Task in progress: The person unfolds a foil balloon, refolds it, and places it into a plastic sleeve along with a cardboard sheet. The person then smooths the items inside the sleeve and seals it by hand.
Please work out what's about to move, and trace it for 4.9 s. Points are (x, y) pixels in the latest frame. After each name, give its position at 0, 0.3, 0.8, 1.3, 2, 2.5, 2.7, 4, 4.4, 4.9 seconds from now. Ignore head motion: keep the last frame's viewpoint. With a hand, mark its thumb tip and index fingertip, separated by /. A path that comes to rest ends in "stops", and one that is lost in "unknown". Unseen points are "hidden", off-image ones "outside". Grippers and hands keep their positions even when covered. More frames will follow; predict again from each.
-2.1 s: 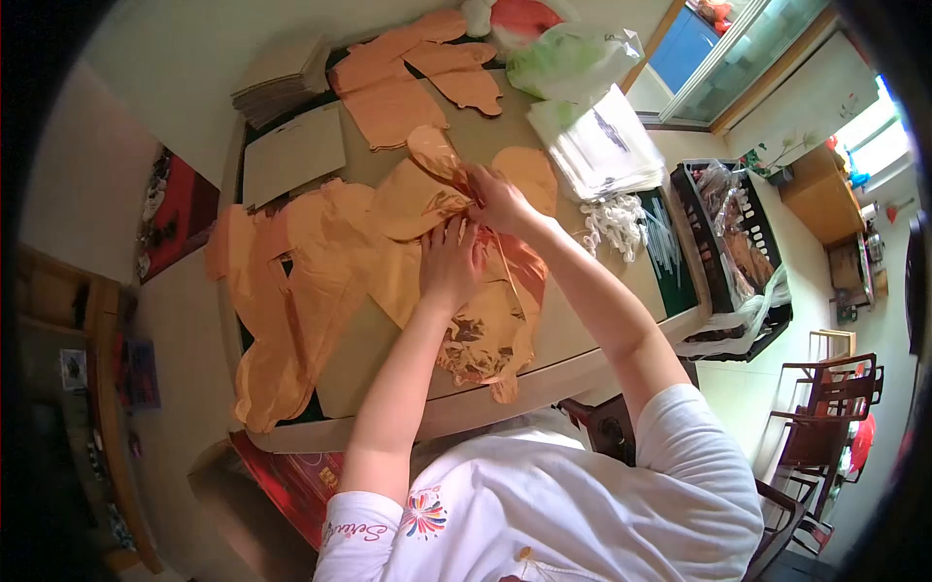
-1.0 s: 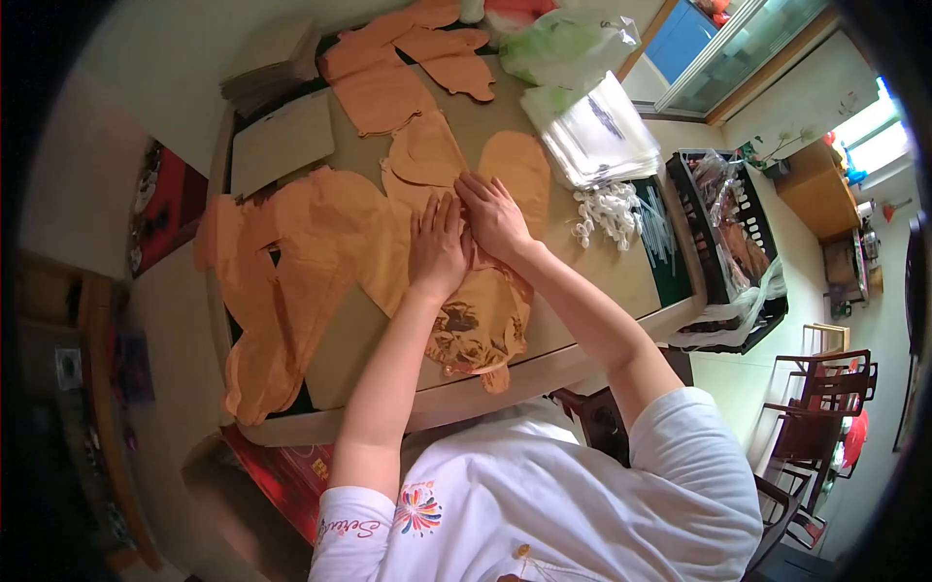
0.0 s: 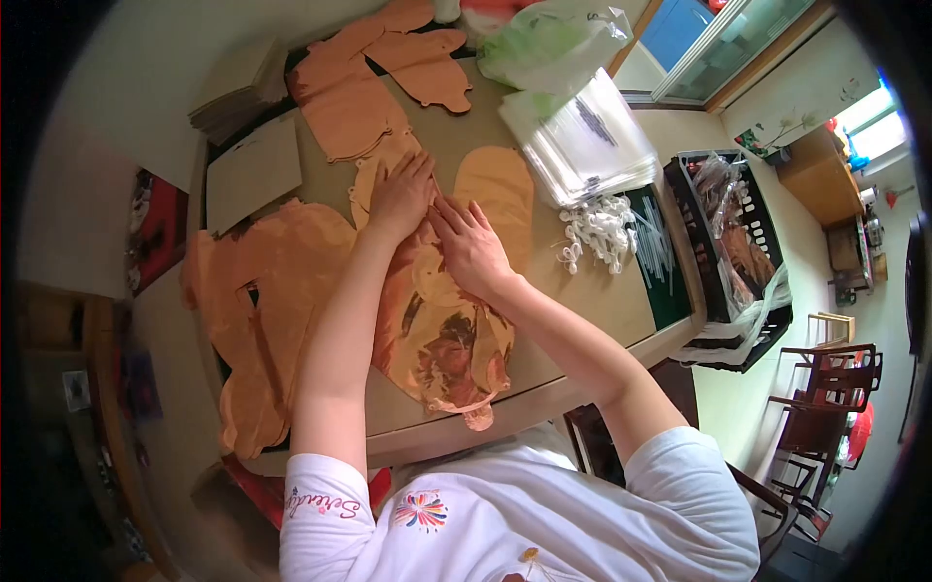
rose-gold foil balloon: (431, 279) (431, 270) (449, 282) (450, 275) (442, 285) (443, 293) (440, 287) (439, 294) stops
left hand: (426, 182)/(428, 158) (428, 173)/(418, 149) (431, 235)/(419, 205) (432, 235)/(420, 205) (442, 242)/(429, 210) (434, 240)/(421, 212) (438, 238)/(422, 212) (434, 274)/(432, 249) stops
right hand: (446, 247)/(435, 211) (447, 242)/(434, 210) (502, 210)/(526, 189) (516, 209)/(529, 197) (452, 252)/(444, 216) (449, 278)/(439, 241) (458, 269)/(447, 234) (477, 284)/(455, 271) (556, 376)/(518, 367) (451, 262)/(438, 236)

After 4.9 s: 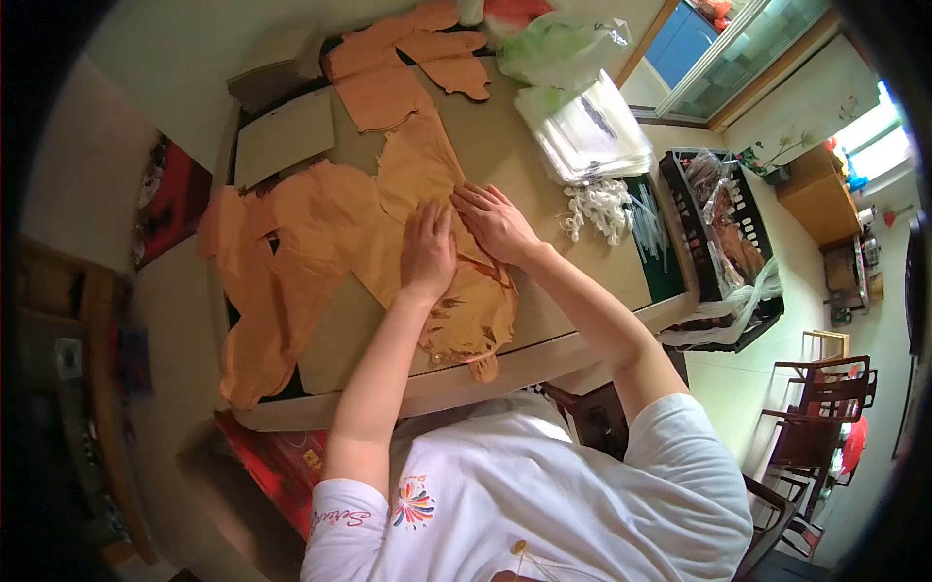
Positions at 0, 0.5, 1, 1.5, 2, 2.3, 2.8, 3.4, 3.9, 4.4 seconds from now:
rose-gold foil balloon: (457, 250) (442, 253) (433, 255) (433, 251) (449, 249) (443, 243) (446, 245) (444, 246) stops
left hand: (450, 230)/(447, 206) (434, 304)/(425, 274) (356, 272)/(353, 256) (345, 249)/(340, 233) (441, 232)/(437, 209) (410, 213)/(408, 196) (435, 225)/(425, 198) (421, 219)/(408, 198) (398, 217)/(394, 194) (400, 221)/(394, 200)
right hand: (467, 220)/(457, 197) (467, 217)/(456, 194) (465, 218)/(457, 195) (463, 222)/(455, 194) (465, 221)/(459, 191) (464, 221)/(460, 192) (443, 206)/(437, 177) (447, 206)/(444, 178) (443, 206)/(442, 176) (439, 210)/(438, 178)

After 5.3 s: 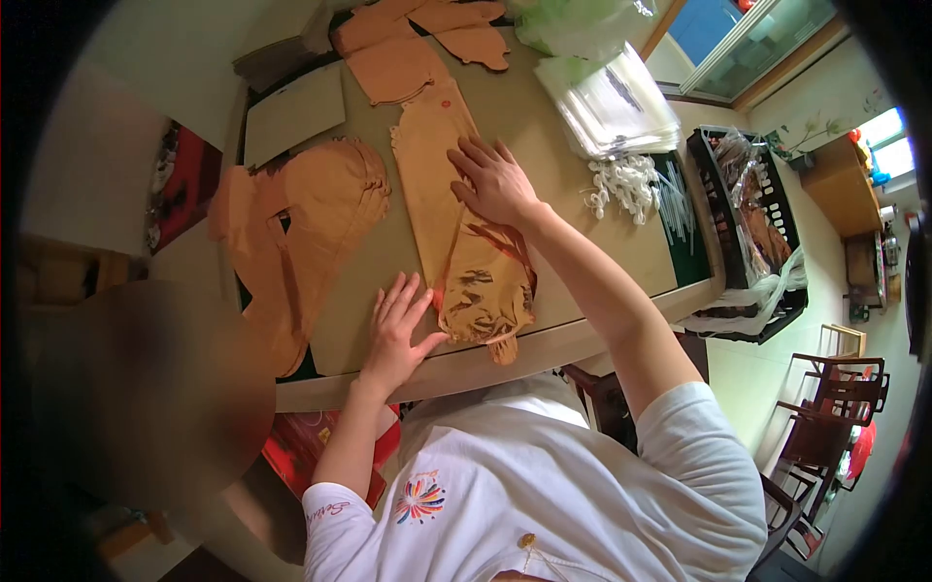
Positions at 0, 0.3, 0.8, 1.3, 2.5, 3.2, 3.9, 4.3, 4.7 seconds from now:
rose-gold foil balloon: (459, 221) (463, 215) (458, 201) (456, 212) (446, 157) (446, 165) (475, 245) (471, 248) (468, 250)
cardboard sheet with hang slot: (294, 113) (294, 113) (294, 113) (297, 108) (462, 231) (464, 230) (481, 230) (474, 234) (474, 234)
left hand: (438, 329)/(428, 286) (444, 225)/(437, 197) (458, 225)/(449, 189) (458, 225)/(448, 198) (462, 262)/(458, 226) (462, 264)/(461, 226) (464, 270)/(459, 236) (462, 268)/(455, 232) (409, 235)/(408, 213)
right hand: (457, 186)/(455, 152) (457, 185)/(455, 150) (366, 111)/(370, 106) (350, 108)/(361, 112) (489, 234)/(484, 199) (483, 144)/(491, 140) (522, 188)/(510, 179) (464, 212)/(453, 188) (474, 222)/(458, 196)

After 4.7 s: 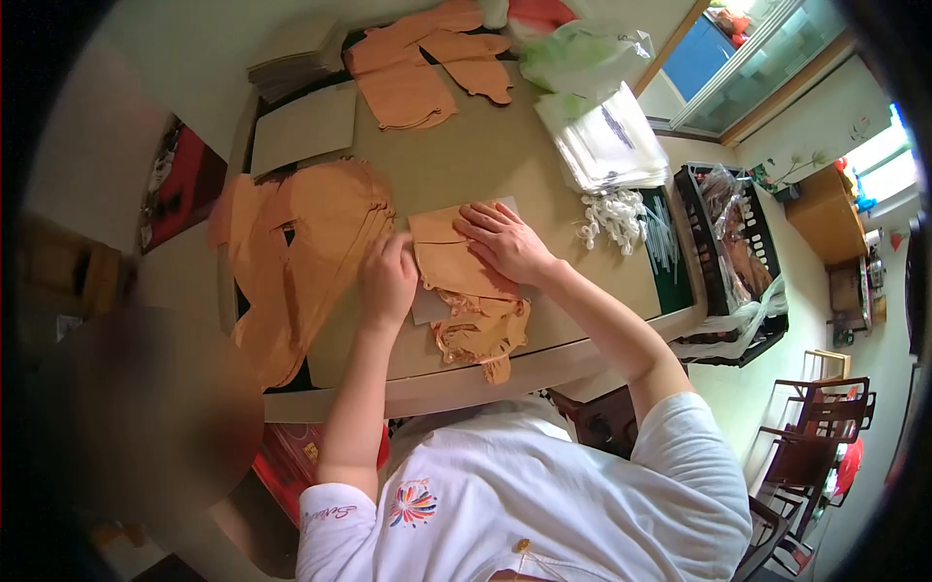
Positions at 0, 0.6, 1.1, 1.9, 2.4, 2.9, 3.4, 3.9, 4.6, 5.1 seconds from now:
rose-gold foil balloon: (466, 274) (475, 275) (478, 273) (478, 245) (473, 212) (465, 220) (464, 219) (464, 218) (465, 215) (463, 202)
cardboard sheet with hang slot: (469, 262) (469, 262) (482, 259) (522, 222) (504, 309) (494, 301) (496, 301) (493, 304) stops
left hand: (412, 256)/(413, 235) (459, 249)/(446, 218) (458, 249)/(447, 217) (460, 218)/(449, 190) (460, 221)/(447, 190) (414, 207)/(409, 188) (430, 233)/(422, 237) (435, 237)/(419, 240) (445, 236)/(434, 235) (444, 226)/(437, 222)
right hand: (474, 247)/(460, 223) (525, 324)/(509, 297) (517, 248)/(520, 246) (539, 220)/(546, 205) (572, 290)/(574, 262) (501, 307)/(497, 274) (503, 306)/(498, 274) (489, 311)/(484, 278) (486, 313)/(483, 279) (482, 308)/(478, 274)

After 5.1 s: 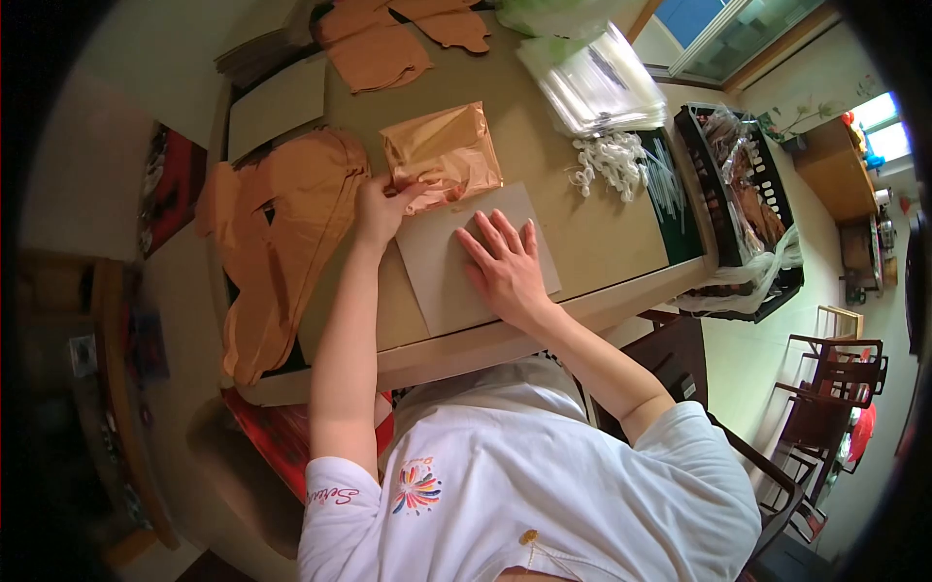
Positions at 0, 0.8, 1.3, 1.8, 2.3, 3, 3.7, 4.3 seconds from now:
rose-gold foil balloon: (443, 157) (474, 239) (466, 256) (472, 252) (474, 251) (457, 252) (455, 247) hidden
left hand: (423, 184)/(416, 181) (424, 247)/(427, 239) (402, 235)/(395, 200) (468, 249)/(437, 205) (461, 260)/(423, 214) (447, 249)/(414, 208) (437, 252)/(414, 212) unknown
right hand: (471, 267)/(463, 231) (549, 200)/(531, 186) (467, 241)/(452, 203) (476, 235)/(464, 197) (523, 204)/(520, 191) (459, 231)/(454, 193) (449, 237)/(442, 201) (543, 299)/(543, 266)

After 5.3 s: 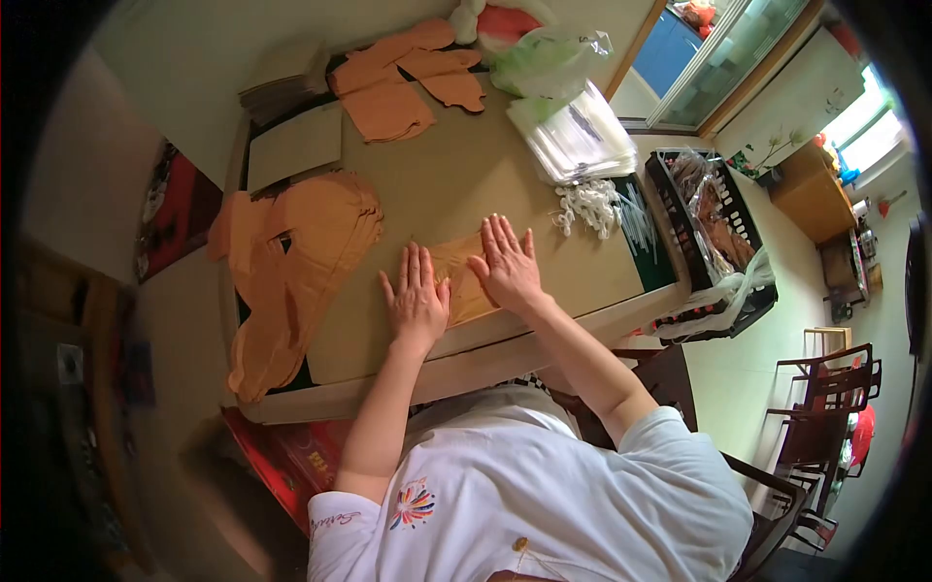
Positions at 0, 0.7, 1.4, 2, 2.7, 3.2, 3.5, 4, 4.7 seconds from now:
cardboard sheet with hang slot: (466, 291) (478, 293) (519, 295) (464, 228) (465, 283) stops
left hand: (442, 282)/(420, 248) (448, 280)/(419, 247) (446, 282)/(420, 247) (479, 321)/(474, 282) (463, 279)/(443, 244) (469, 281)/(447, 240) (481, 291)/(466, 246) (498, 313)/(488, 261) unknown
right hand: (471, 257)/(488, 220) (533, 283)/(537, 268) (557, 243)/(552, 239) (520, 177)/(511, 175) (471, 272)/(454, 245) (472, 268)/(455, 239) (475, 266)/(458, 239) (539, 320)/(515, 297) (527, 320)/(497, 318)

